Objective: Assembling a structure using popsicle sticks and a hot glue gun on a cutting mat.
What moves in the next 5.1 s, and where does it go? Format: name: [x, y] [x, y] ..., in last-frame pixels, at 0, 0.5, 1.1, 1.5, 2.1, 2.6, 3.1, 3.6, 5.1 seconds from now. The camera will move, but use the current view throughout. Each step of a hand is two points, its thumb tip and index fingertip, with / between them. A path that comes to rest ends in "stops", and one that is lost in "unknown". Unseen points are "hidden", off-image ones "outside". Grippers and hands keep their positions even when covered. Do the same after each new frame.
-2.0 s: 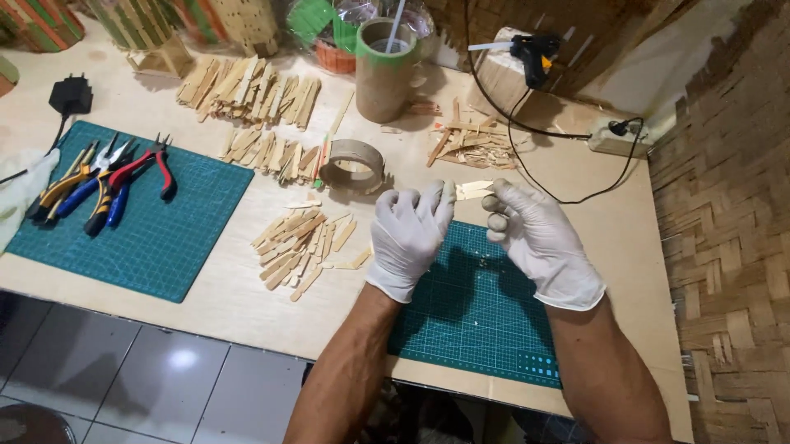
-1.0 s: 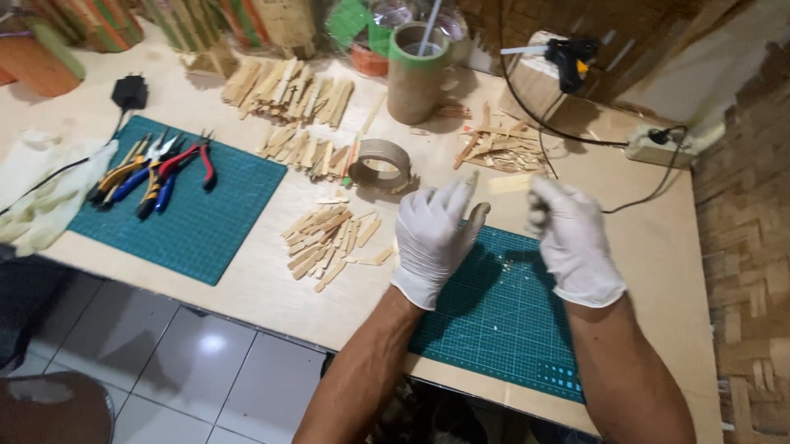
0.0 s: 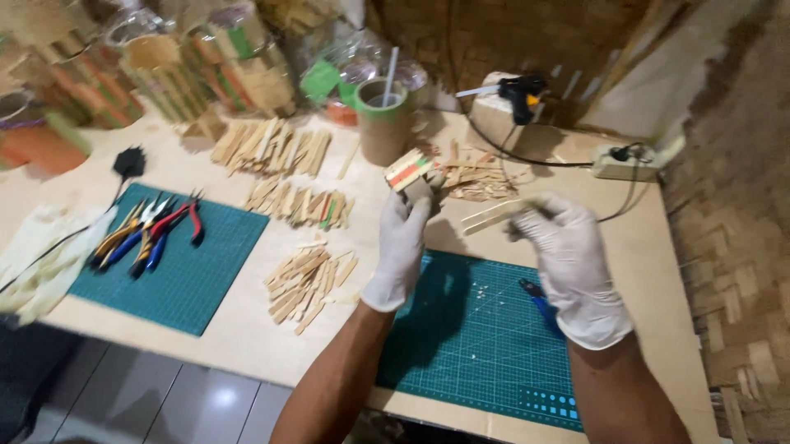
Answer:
cardboard ring clad with popsicle sticks: [411, 174] [429, 186] [433, 193] [435, 193] [440, 198] [439, 200] [439, 198] [440, 197] [432, 203]
small notched popsicle stick piece: [491, 217] [459, 220] [455, 225] [456, 225] [459, 227] [458, 228] [458, 228] [458, 227] [451, 228]
left hand: [434, 193]/[429, 174] [400, 210]/[462, 201] [423, 219]/[453, 200] [430, 224]/[453, 198] [430, 232]/[452, 203] [432, 235]/[454, 206] [431, 234]/[454, 205] [435, 232]/[454, 198] [454, 239]/[452, 216]
right hand: [502, 205]/[510, 205] [467, 205]/[468, 210] [466, 210]/[467, 217] [470, 209]/[470, 216] [470, 205]/[468, 214] [469, 207]/[469, 214] [467, 206]/[471, 213] [469, 205]/[472, 213] [461, 206]/[463, 215]

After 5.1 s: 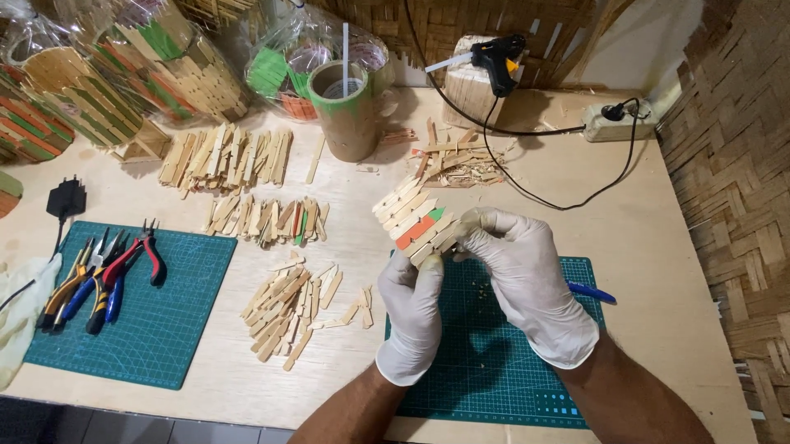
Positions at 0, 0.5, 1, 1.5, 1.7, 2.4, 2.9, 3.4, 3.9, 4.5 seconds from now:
cardboard ring clad with popsicle sticks: [412, 220] [409, 220] [408, 221] [409, 217] [408, 216] [405, 215] [417, 214] [418, 214] [429, 215] [433, 215]
small notched popsicle stick piece: [438, 243] [432, 242] [428, 242] [430, 238] [431, 235] [420, 236] [437, 239] [439, 237] [445, 239] [443, 242]
left hand: [443, 255]/[438, 226] [435, 240]/[442, 229] [429, 239]/[439, 237] [424, 234]/[432, 229] [423, 233]/[432, 226] [433, 231]/[436, 224] [426, 246]/[451, 242] [433, 246]/[457, 237] [455, 250]/[461, 228] [456, 253]/[458, 225]
right hand: [447, 216]/[450, 225] [442, 222]/[446, 233] [436, 225]/[442, 236] [446, 218]/[445, 223] [456, 211]/[449, 208] [432, 243]/[433, 237] [446, 233]/[446, 232] [456, 237]/[438, 241] [456, 241]/[451, 243] [448, 239]/[446, 238]

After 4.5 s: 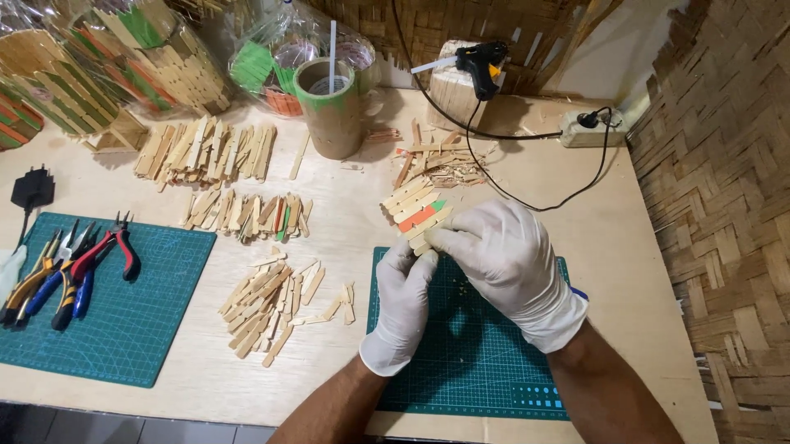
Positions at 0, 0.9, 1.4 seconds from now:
cardboard ring clad with popsicle sticks: [417, 210] [391, 211] [400, 204]
small notched popsicle stick piece: [427, 237] [396, 209] [421, 205]
left hand: [439, 249]/[442, 221] [417, 244]/[405, 203] [445, 267]/[418, 197]
right hand: [432, 233]/[430, 232] [431, 247]/[438, 214] [439, 219]/[437, 190]

